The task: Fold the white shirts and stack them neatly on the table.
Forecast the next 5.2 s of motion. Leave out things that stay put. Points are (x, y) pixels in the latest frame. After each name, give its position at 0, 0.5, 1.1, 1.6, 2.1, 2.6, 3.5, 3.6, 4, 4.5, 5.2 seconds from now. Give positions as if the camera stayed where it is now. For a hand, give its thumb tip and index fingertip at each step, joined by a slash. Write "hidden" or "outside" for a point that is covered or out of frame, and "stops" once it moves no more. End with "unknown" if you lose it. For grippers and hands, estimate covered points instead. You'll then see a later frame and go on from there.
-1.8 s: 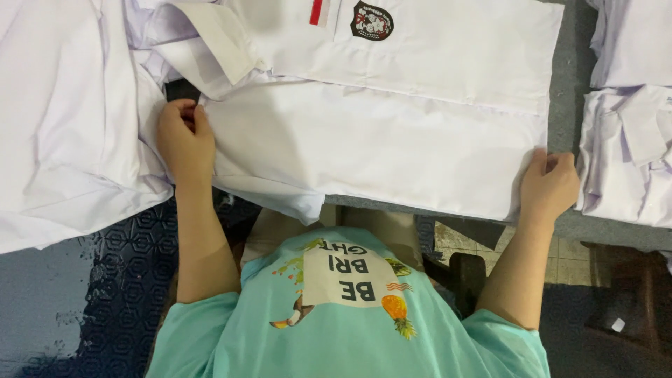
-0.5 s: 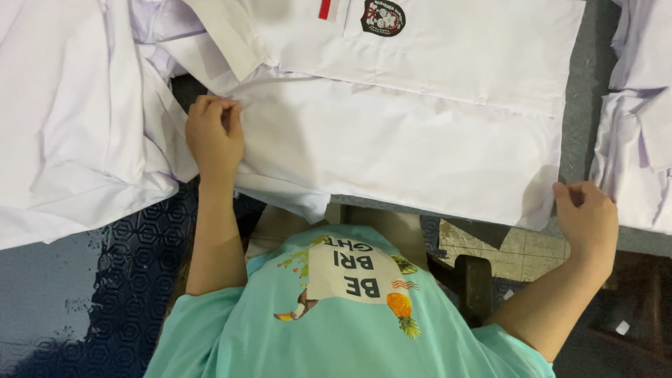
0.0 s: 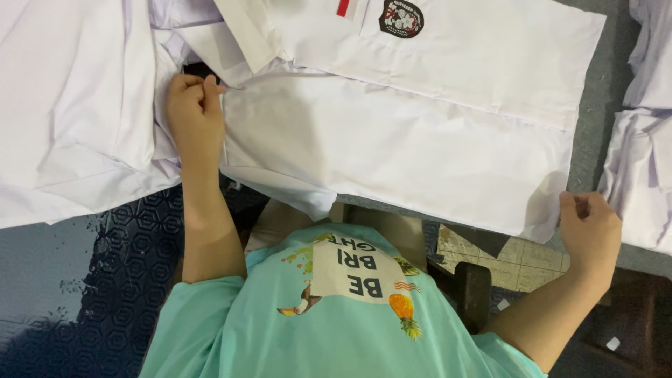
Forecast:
white shirt with crest badge and flag patch: (399, 90) (403, 89) (397, 90) (393, 88) (400, 88) (407, 94) (408, 91) (410, 92) (416, 93) (410, 93) (424, 95)
left hand: (211, 80)/(221, 94) (251, 131)/(259, 117) (240, 114)/(244, 114) (216, 95)/(208, 71) (226, 98)/(220, 77) (405, 173)/(411, 135) (381, 117)/(363, 75) (382, 117)/(363, 75) (384, 118)/(365, 78) (455, 226)/(474, 187) (452, 230)/(485, 197)
right hand: (568, 197)/(566, 203) (559, 200)/(555, 198) (523, 184)/(519, 178) (306, 171)/(299, 156) (357, 156)/(354, 155) (607, 162)/(597, 158) (575, 103)/(595, 90) (586, 111)/(615, 102) (576, 145)/(599, 128) (558, 156)/(577, 156) (598, 150)/(595, 139)

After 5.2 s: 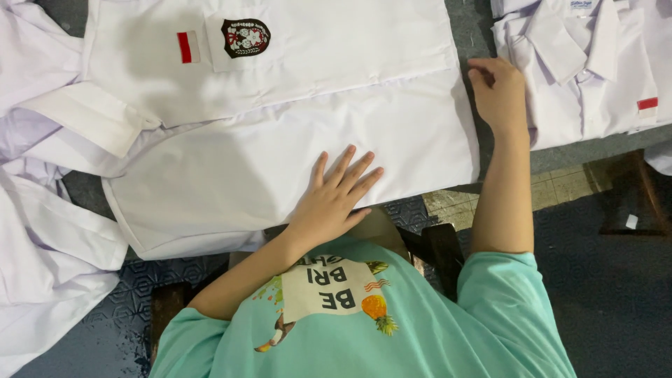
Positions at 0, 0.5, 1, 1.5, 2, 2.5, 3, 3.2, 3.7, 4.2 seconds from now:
white shirt with crest badge and flag patch: (279, 103) (280, 106) (280, 102) (277, 99) (273, 88) (272, 85) (270, 85) (269, 85) (270, 87) (275, 80)
left hand: (373, 210)/(383, 168) (373, 212)/(380, 179) (295, 165)/(276, 131) (187, 154)/(160, 135) (163, 119)/(154, 107) (152, 111)/(143, 105) (171, 124)/(142, 103) (210, 165)/(179, 136) (132, 143)/(117, 120) (141, 90)/(152, 75)
right hand: (475, 72)/(468, 63) (495, 66)/(490, 67) (330, 159)/(331, 123) (415, 102)/(438, 78) (336, 147)/(341, 106) (332, 136)/(335, 102) (421, 112)/(447, 84) (378, 122)/(398, 93) (377, 88)/(403, 52) (170, 125)/(152, 105)

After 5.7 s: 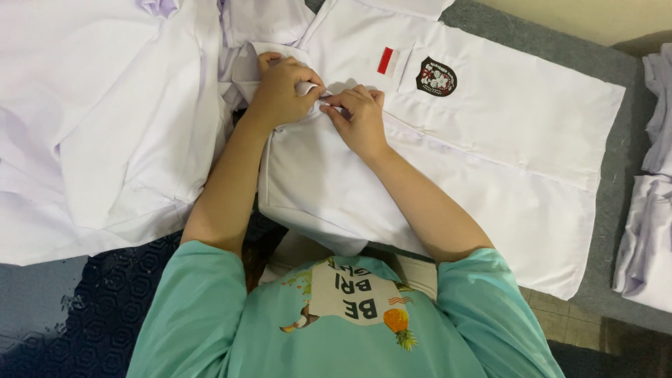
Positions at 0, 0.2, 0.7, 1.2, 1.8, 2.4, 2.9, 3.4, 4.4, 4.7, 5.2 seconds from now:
left hand: (324, 89)/(322, 94) (325, 87)/(324, 93) (323, 90)/(324, 97) (325, 99)/(326, 97) (325, 106)/(323, 107) (321, 108)/(321, 102) (322, 92)/(321, 91) (319, 91)/(318, 96) (319, 87)/(320, 95) (319, 91)/(321, 95) (320, 93)/(322, 96)
right hand: (321, 107)/(324, 107) (321, 106)/(325, 108) (325, 106)/(331, 111) (323, 101)/(338, 101) (335, 109)/(336, 111) (328, 104)/(326, 106) (330, 97)/(324, 103) (329, 99)/(325, 100) (334, 91)/(329, 94) stops

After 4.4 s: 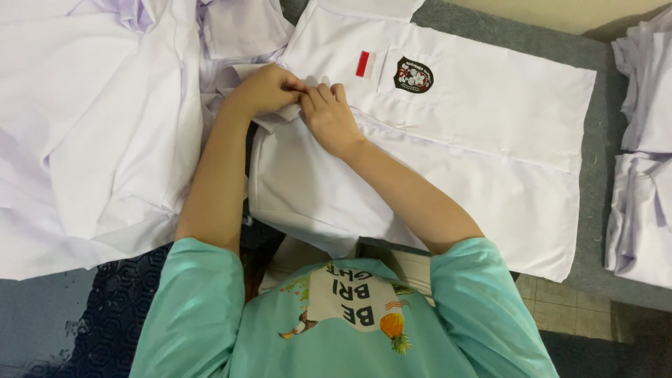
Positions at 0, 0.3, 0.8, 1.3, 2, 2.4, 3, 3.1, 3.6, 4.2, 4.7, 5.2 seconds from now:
left hand: (297, 96)/(300, 103) (299, 99)/(301, 103) (299, 101)/(302, 104) (299, 103)/(307, 104) (299, 102)/(305, 106) (304, 99)/(306, 102) (259, 81)/(230, 76) (256, 83)/(226, 70) (226, 70)/(236, 63) (236, 72)/(218, 51) (297, 126)/(300, 121) (297, 115)/(311, 105)
right hand: (312, 98)/(308, 102) (310, 98)/(307, 103) (310, 102)/(308, 101) (307, 110)/(306, 108) (306, 108)/(307, 108) (310, 117)/(306, 117) (309, 117)/(318, 105) (308, 118)/(318, 107) (313, 117)/(327, 100) (316, 114)/(321, 105) (344, 129)/(346, 118) (358, 125)/(362, 122)

